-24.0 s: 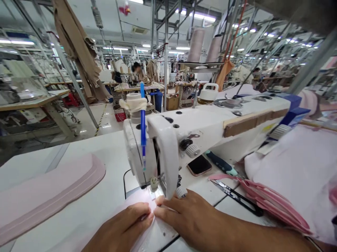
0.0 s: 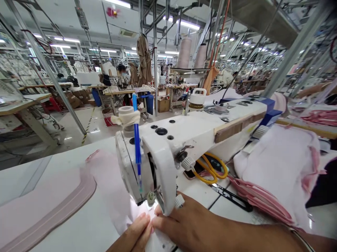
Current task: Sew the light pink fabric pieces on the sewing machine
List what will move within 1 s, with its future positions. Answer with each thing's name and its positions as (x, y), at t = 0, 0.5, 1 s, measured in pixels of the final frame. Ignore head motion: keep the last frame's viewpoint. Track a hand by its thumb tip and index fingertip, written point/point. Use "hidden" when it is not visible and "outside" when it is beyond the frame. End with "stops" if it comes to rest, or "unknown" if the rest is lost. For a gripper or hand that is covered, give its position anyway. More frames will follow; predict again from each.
right hand: (163, 232)/(154, 226) (166, 225)/(154, 216) (167, 221)/(155, 216)

